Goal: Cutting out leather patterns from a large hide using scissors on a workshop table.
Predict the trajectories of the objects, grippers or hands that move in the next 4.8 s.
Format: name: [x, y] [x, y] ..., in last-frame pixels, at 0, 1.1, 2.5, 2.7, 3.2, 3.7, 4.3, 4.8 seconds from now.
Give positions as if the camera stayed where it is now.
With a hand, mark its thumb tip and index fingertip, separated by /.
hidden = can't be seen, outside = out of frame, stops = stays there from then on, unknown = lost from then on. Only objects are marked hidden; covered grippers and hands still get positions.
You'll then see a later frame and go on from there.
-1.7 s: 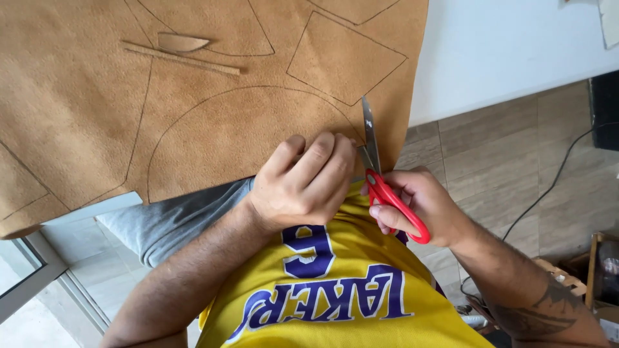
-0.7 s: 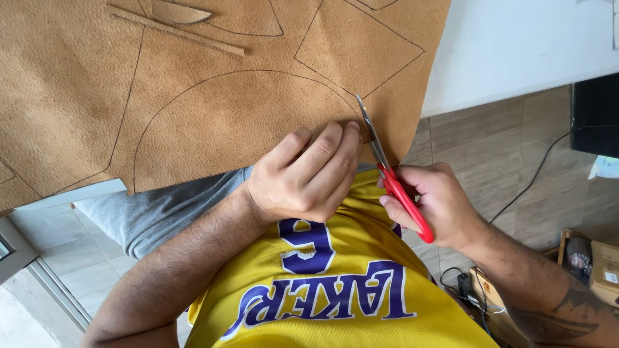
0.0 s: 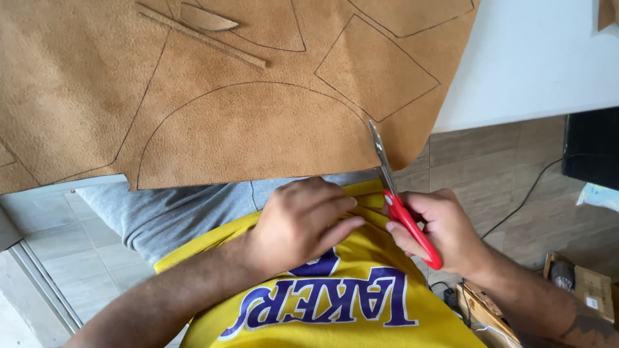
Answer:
red-handled scissors: [392, 197] [375, 180] [364, 156] [363, 153] [360, 142] [368, 150] [357, 139] [355, 140]
large tan leather hide: [232, 58] [207, 62] [201, 59] [196, 58] [184, 51] [167, 46] [161, 42] [182, 43]
semicircular tan leather piece: [256, 135] [228, 134] [217, 137] [217, 138] [210, 139] [201, 139] [192, 140] [206, 145]
left hand: [356, 211]/[354, 204] [347, 150]/[348, 191] [322, 147]/[330, 183] [322, 146]/[331, 182] [318, 144]/[325, 183] [311, 147]/[315, 180] [305, 147]/[309, 184] [269, 148]/[273, 134]
right hand: [386, 226]/[391, 229] [370, 203]/[378, 206] [362, 187]/[373, 184] [363, 184]/[376, 182] [366, 179]/[376, 172] [375, 190]/[389, 194] [360, 168]/[377, 169] [363, 176]/[383, 173]

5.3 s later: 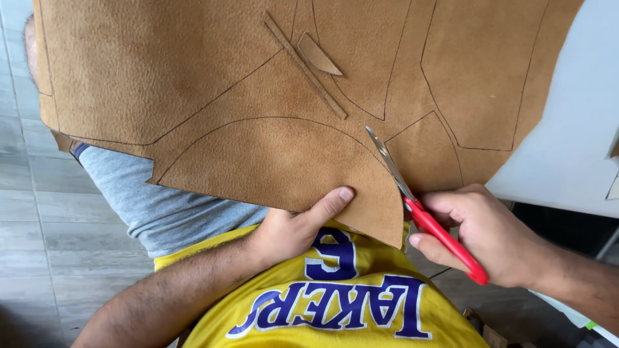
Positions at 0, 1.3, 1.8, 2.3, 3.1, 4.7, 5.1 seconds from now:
red-handled scissors: [412, 203] [413, 200] [405, 188] [420, 186] [441, 168] outside [403, 253]
large tan leather hide: [314, 72] [324, 69] [322, 73] [377, 18] [600, 20] [486, 34] [454, 73]
semicircular tan leather piece: [290, 174] [292, 182] [294, 190] [306, 185] [414, 92] [330, 123] [316, 127]
left hand: [344, 193]/[344, 171] [345, 203]/[352, 188] [344, 211]/[351, 196] [154, 120]/[130, 65] outside [330, 163]/[335, 95] [320, 173]/[314, 105]
right hand: [411, 240]/[432, 244] [419, 235]/[434, 233] [430, 217]/[440, 222] [419, 214]/[435, 213] [427, 195]/[422, 191] [586, 139]/[598, 123] [406, 290]/[386, 275]

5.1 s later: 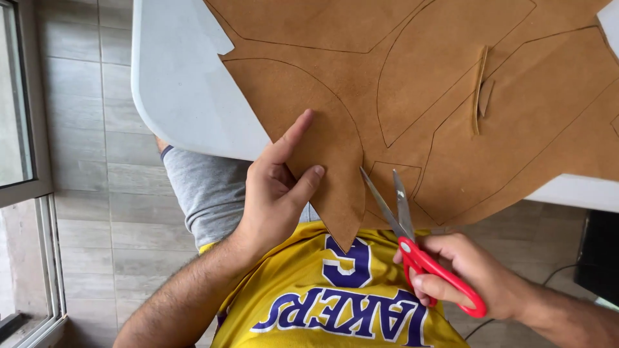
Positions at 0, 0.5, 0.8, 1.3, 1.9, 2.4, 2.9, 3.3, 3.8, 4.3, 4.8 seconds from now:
red-handled scissors: [407, 246] [387, 243] [377, 213] [374, 213] [373, 217] [368, 219] [368, 206] [371, 210] [364, 202] [372, 205] [364, 194]
large tan leather hide: [411, 77] [410, 88] [406, 95] [399, 101] [391, 105] [386, 100] [380, 100] [378, 102] [375, 98] [369, 97] [367, 97]
semicircular tan leather piece: [309, 133] [310, 142] [314, 165] [310, 166] [302, 165] [300, 160] [297, 164] [295, 163] [295, 167] [291, 166] [289, 165]
left hand: [318, 171]/[306, 116] [322, 164]/[298, 118] [331, 193]/[302, 130] [328, 199]/[305, 134] [324, 200]/[304, 136] [322, 175]/[290, 121] [317, 182]/[281, 119] [316, 184]/[281, 119] [314, 189]/[281, 122] [311, 190]/[279, 121] [309, 195]/[279, 122]
right hand: [411, 279]/[395, 270] [392, 276]/[379, 269] [371, 249]/[375, 249] [363, 239]/[382, 244] [366, 240]/[386, 248] [359, 245]/[360, 241] [359, 238]/[372, 240] [362, 235]/[386, 244] [360, 231]/[378, 233] [370, 228]/[395, 235] [360, 219]/[381, 223]

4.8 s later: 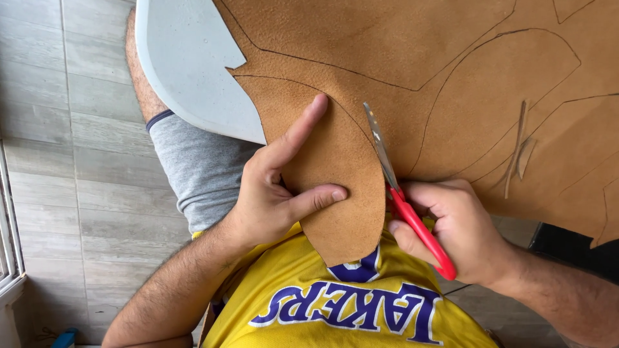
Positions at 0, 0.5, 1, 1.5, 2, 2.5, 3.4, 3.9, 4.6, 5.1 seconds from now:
red-handled scissors: [398, 195] [398, 190] [395, 187] [391, 186] [388, 180] [385, 174] [376, 171] [400, 109] [404, 65] [392, 82]
large tan leather hide: [440, 87] [437, 84] [436, 75] [442, 53] [422, 55] [418, 52] [444, 19] outside outside outside
semicircular tan leather piece: [324, 158] [322, 163] [315, 161] [309, 158] [304, 155] [298, 159] [302, 168] [319, 89] [320, 103] [293, 117]
left hand: [344, 195]/[317, 102] [343, 202]/[316, 106] [335, 199]/[306, 105] [322, 139]/[243, 44] [322, 152]/[236, 49] [322, 161]/[215, 48] [319, 171]/[198, 50] [307, 13]/[309, 55] outside/[279, 42] outside/[223, 47]
right hand: [390, 223]/[414, 230] [394, 228]/[410, 227] [397, 214]/[424, 224] [388, 222]/[389, 215] [387, 212]/[417, 220] [385, 214]/[403, 215] [393, 199]/[413, 209] [390, 160]/[409, 171] [406, 130]/[424, 135] [395, 129]/[401, 131]

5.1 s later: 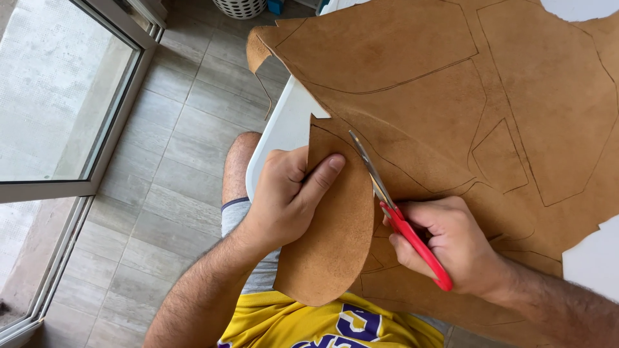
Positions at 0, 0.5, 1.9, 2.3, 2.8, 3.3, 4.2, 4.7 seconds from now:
red-handled scissors: [390, 210] [385, 211] [379, 218] [376, 216] [371, 215] [366, 208] [359, 206] [375, 184]
large tan leather hide: [464, 140] [465, 140] [449, 140] [441, 143] [440, 144] [437, 141] [435, 140] [459, 169]
semicircular tan leather piece: [332, 220] [331, 230] [308, 237] [297, 231] [288, 237] [271, 241] [263, 229] [300, 221]
left hand: [337, 159]/[305, 184] [337, 175]/[301, 197] [322, 179]/[287, 204] [320, 181]/[294, 205] [322, 190]/[299, 211] [322, 194]/[298, 211] [312, 184]/[288, 209] [329, 162]/[309, 187]
right hand: [390, 237]/[395, 239] [384, 242]/[388, 240] [384, 252]/[371, 234] [382, 244]/[376, 235] [374, 247]/[363, 230] [370, 240]/[361, 228] [361, 233]/[366, 232] [373, 216]/[379, 213]

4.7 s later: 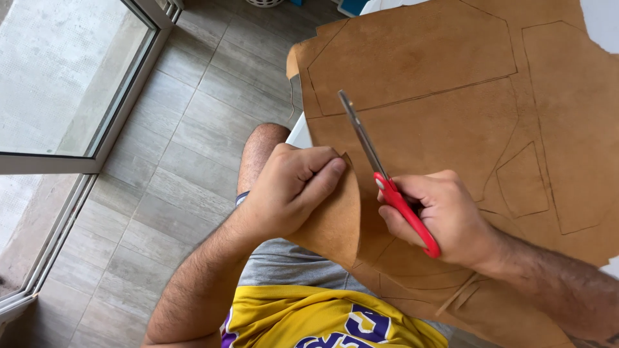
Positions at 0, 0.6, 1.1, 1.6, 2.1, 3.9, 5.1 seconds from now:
red-handled scissors: [384, 184] [551, 229] outside [608, 316] [594, 319] outside [444, 334]
large tan leather hide: [474, 150] [474, 150] [474, 150] [474, 150] [474, 150] hidden [444, 223]
semicircular tan leather piece: [332, 220] [545, 283] outside outside outside outside hidden
left hand: [344, 162]/[323, 187] [443, 232]/[433, 193] unknown
right hand: [383, 215]/[388, 212] [501, 250]/[530, 265] outside [565, 300]/[601, 293] [554, 305]/[583, 289] outside outside

